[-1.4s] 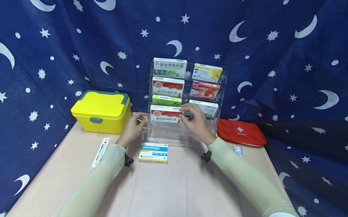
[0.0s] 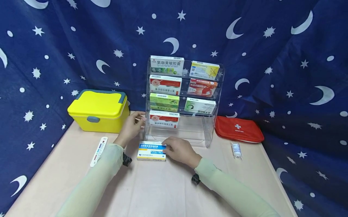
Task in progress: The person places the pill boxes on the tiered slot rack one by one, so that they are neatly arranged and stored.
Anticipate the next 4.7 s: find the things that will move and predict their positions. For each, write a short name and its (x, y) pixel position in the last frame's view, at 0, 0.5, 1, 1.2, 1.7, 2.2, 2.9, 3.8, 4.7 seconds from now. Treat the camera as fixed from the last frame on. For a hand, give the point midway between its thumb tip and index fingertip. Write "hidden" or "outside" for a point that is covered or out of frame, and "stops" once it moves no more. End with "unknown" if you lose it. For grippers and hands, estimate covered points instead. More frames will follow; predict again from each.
blue, white and yellow pill box: (152, 151) (152, 151) (152, 152) (152, 155) (152, 156) (152, 158) (152, 155) (165, 142) (198, 112)
right hand: (165, 149) (163, 159) (164, 160) (164, 158) (165, 154) (166, 155) (165, 153) (179, 142) (214, 112)

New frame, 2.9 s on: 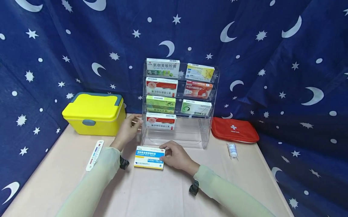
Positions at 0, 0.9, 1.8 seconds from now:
blue, white and yellow pill box: (150, 157) (162, 143) (194, 114)
right hand: (163, 155) (176, 144) (210, 114)

